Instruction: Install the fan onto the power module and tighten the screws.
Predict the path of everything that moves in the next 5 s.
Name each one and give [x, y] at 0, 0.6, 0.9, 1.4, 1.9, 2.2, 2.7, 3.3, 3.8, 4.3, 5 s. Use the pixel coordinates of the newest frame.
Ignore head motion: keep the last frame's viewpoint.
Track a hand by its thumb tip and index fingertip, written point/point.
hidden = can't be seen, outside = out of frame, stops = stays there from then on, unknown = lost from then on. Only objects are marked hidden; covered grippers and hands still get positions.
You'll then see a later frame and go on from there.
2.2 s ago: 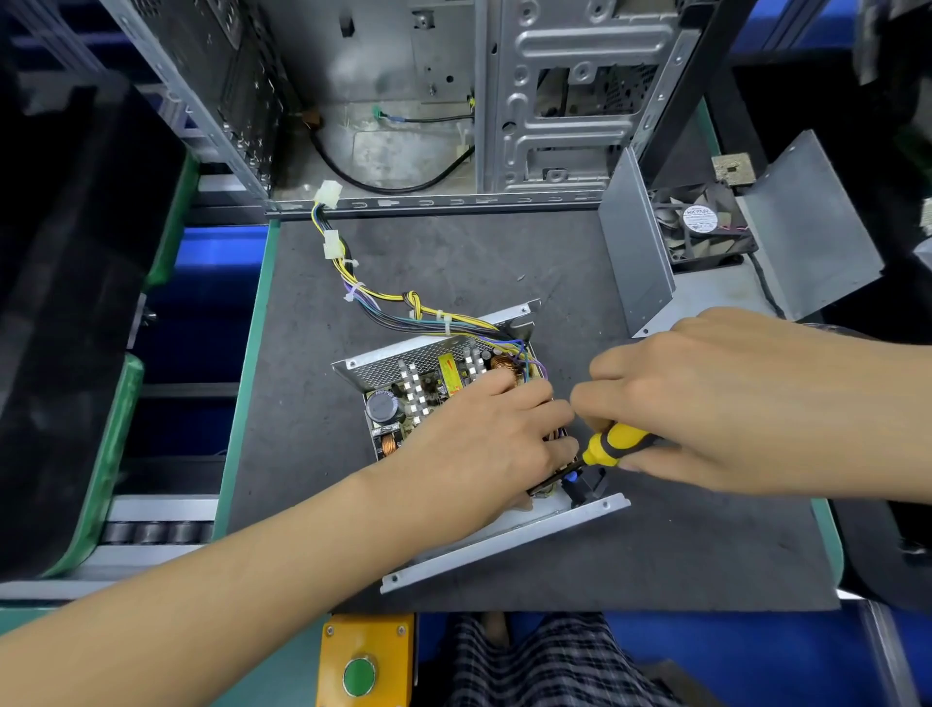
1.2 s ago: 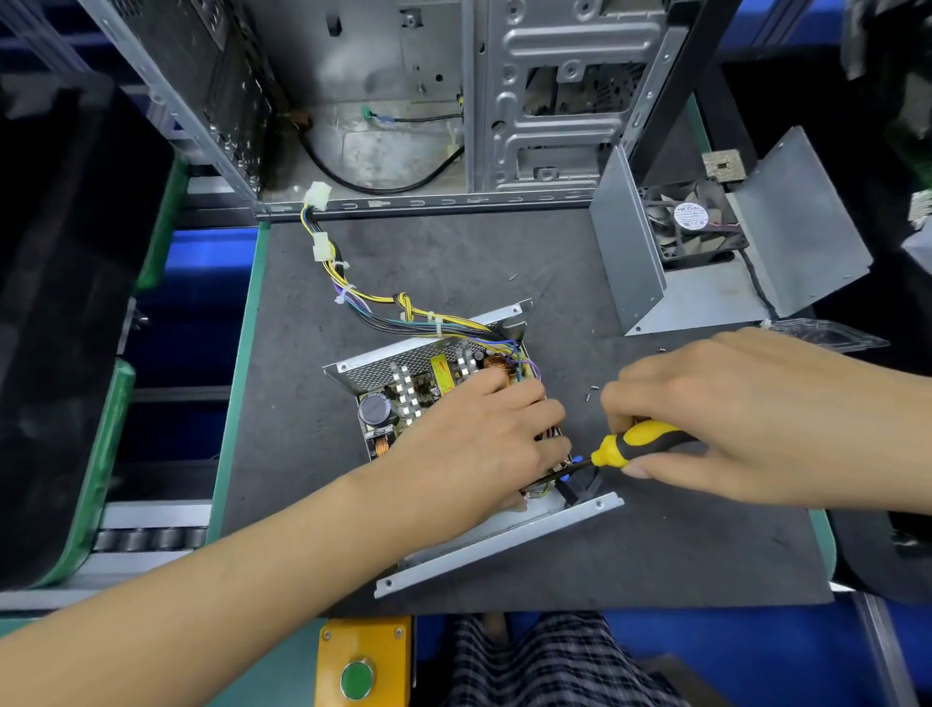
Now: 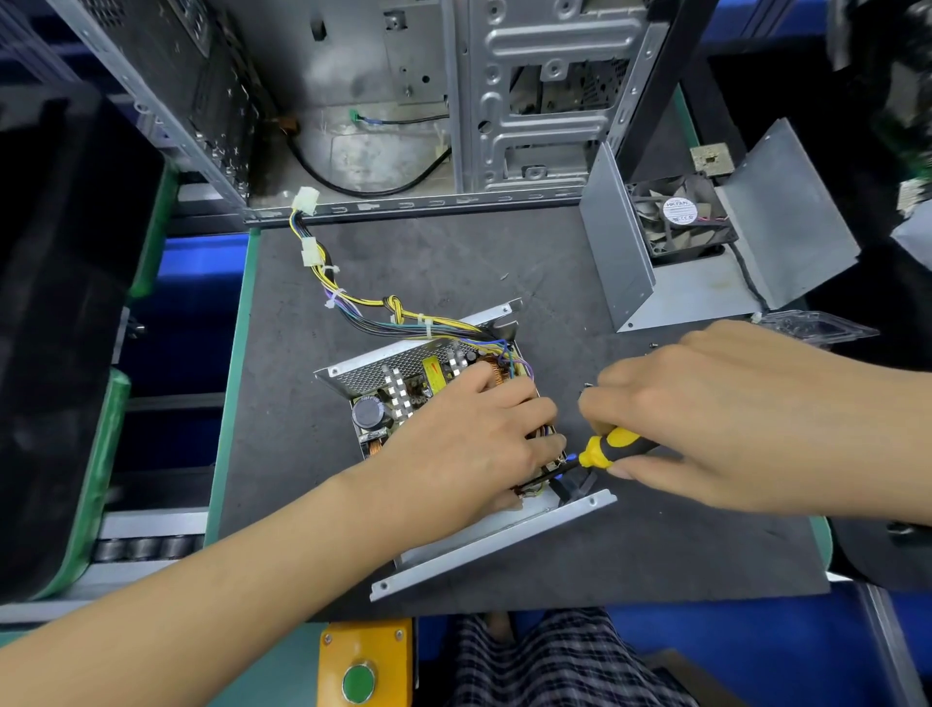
yellow and black screwdriver: [606, 451] [603, 452] [633, 424] [738, 375] [674, 375] [679, 362] [658, 358] [586, 427] [589, 416] [580, 403] [565, 405]
left hand: [516, 495]/[543, 438] [525, 495]/[546, 446] [529, 495]/[552, 444] [523, 499]/[549, 438] [520, 519]/[540, 456] [522, 513]/[541, 443] [520, 504]/[548, 410] [516, 501]/[517, 414] [526, 513]/[526, 428] [518, 521]/[526, 431] [446, 484]/[507, 469]

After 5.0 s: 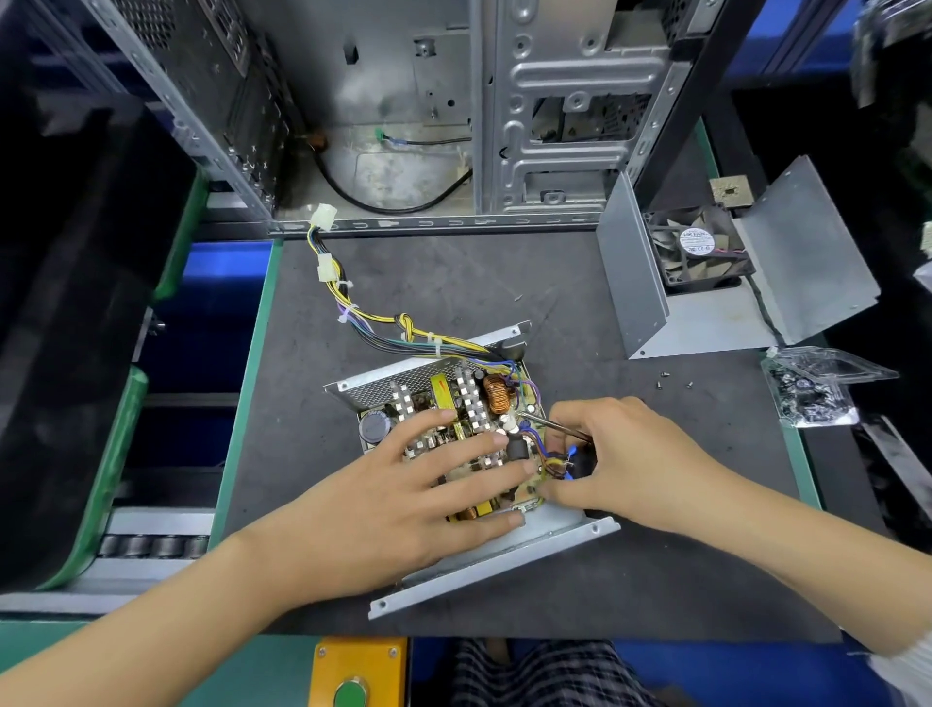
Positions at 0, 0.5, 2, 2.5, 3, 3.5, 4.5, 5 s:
yellow and black screwdriver: [572, 431] [571, 438] [661, 405] [611, 425] [682, 374] [672, 393] [592, 355] [572, 354]
small black screw: hidden hidden hidden hidden [641, 401] [605, 394] [495, 373] [479, 350]
left hand: [448, 503]/[510, 492] [458, 503]/[509, 488] [458, 504]/[514, 492] [462, 506]/[514, 492] [457, 501]/[510, 491] [467, 504]/[511, 492] [481, 360]/[503, 363] [479, 369]/[481, 357]
right hand: [536, 485]/[552, 469] [545, 486]/[571, 462] [621, 418]/[617, 416] [601, 419]/[593, 417] [649, 389]/[648, 397] [636, 407]/[641, 404] [507, 377]/[469, 343] [593, 373]/[630, 375]

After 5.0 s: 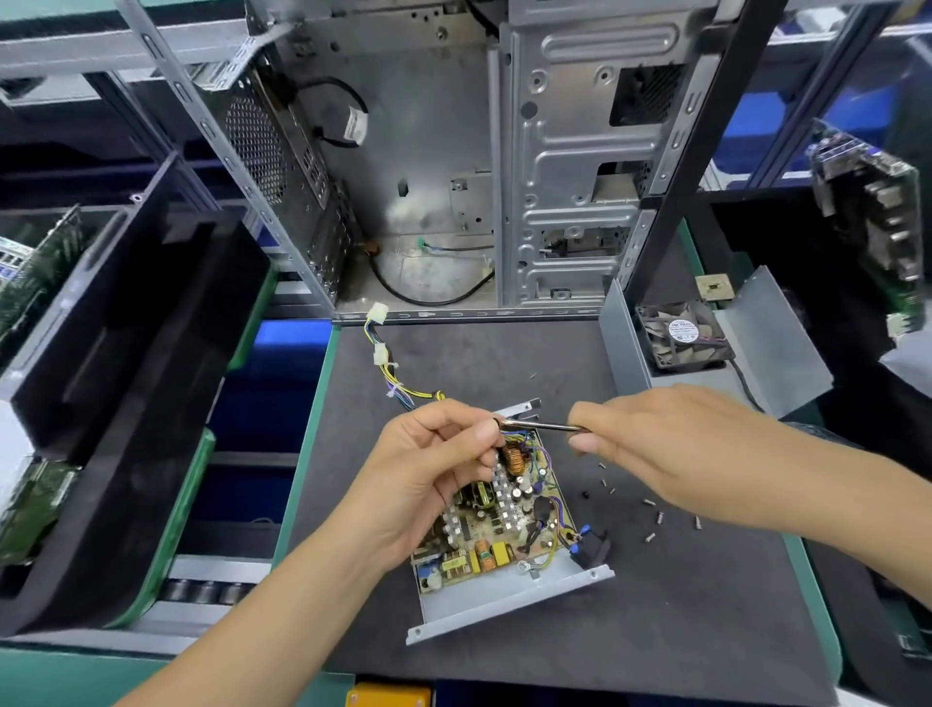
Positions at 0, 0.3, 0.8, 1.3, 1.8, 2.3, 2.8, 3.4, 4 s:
yellow and black screwdriver: [565, 427] [565, 417] [575, 415] [641, 432] [591, 419] [574, 408] [609, 374] [591, 440] [579, 466]
small black screw: [498, 423] hidden hidden hidden hidden hidden hidden [539, 558] [529, 555]
left hand: [498, 436]/[500, 428] [513, 431]/[513, 431] [516, 428]/[517, 422] [511, 426]/[506, 433] [534, 435]/[542, 440] [580, 444]/[558, 380] [529, 421]/[525, 425] [449, 562]/[470, 555] [436, 541]/[508, 543]
right hand: [579, 442]/[610, 444] [580, 429]/[615, 431] [582, 422]/[622, 421] [579, 443]/[615, 453] [629, 410]/[612, 418] [618, 387]/[610, 398] [623, 391]/[623, 358] [580, 426]/[605, 414] [577, 446]/[593, 441]

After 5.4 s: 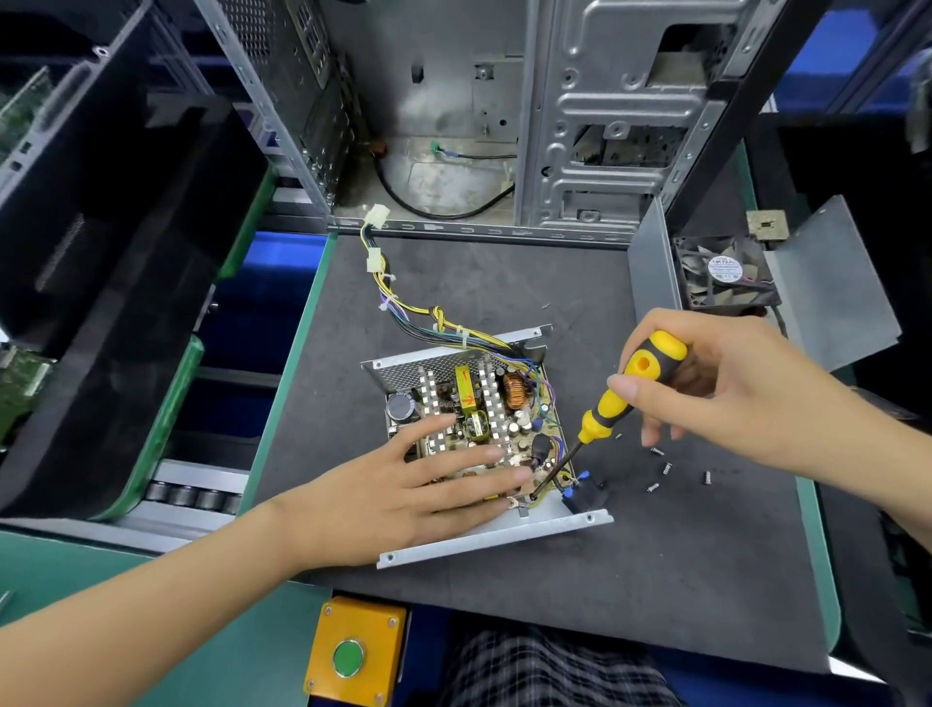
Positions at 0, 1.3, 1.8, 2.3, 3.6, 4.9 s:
yellow and black screwdriver: [606, 413] [594, 434] [572, 443] [552, 446] [514, 420] [503, 420]
small black screw: [532, 499] [509, 504] [505, 506] [504, 507] [508, 511] [502, 505]
left hand: [429, 471]/[504, 470] [416, 474]/[503, 473] [412, 474]/[502, 476] [450, 477]/[493, 482] [529, 442]/[508, 434] [518, 441]/[508, 428]
right hand: [614, 384]/[631, 387] [610, 418]/[614, 414] [566, 443]/[583, 426] [544, 448]/[562, 421] [540, 496]/[569, 487] [550, 486]/[569, 472]

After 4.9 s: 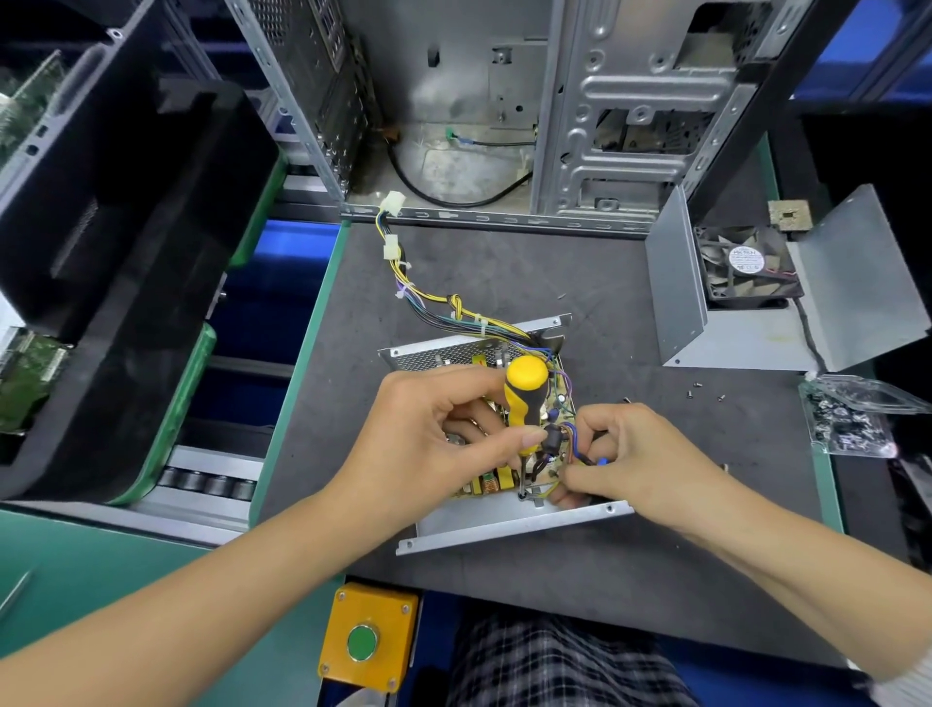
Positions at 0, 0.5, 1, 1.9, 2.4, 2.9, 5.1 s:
left hand: [539, 431]/[529, 417] [528, 426]/[506, 407] [527, 427]/[515, 415] [546, 424]/[532, 411] [547, 427]/[537, 413] [545, 428]/[540, 411] [550, 444]/[530, 437]

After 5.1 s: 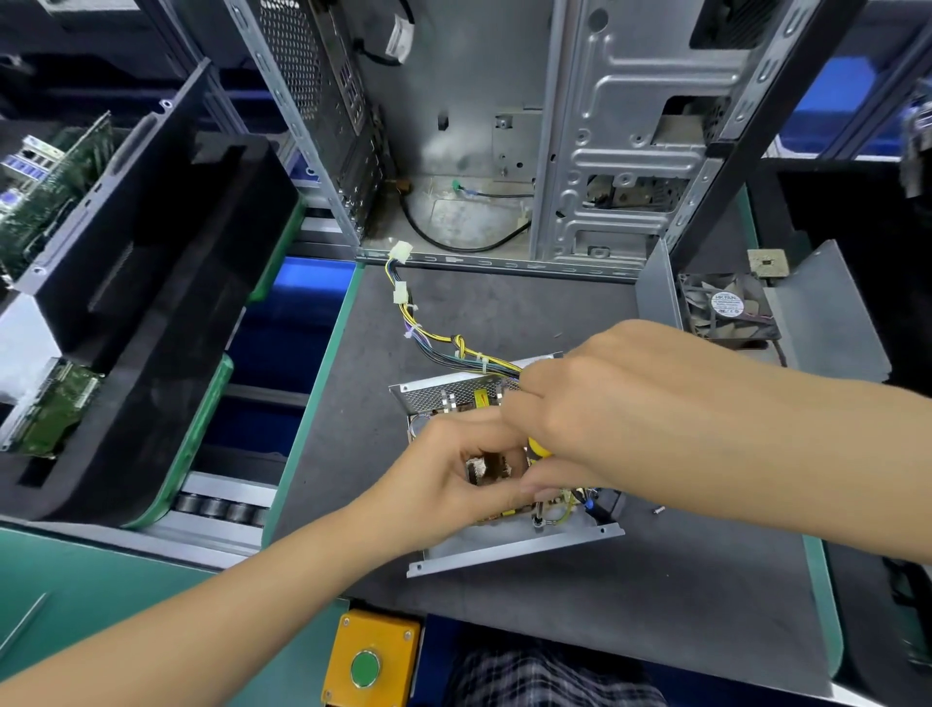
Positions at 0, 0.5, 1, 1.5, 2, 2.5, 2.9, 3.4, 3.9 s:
yellow and black screwdriver: [537, 446] [538, 451] [538, 456] [541, 471] [554, 450] [549, 459] [545, 467] [539, 477] [542, 474]

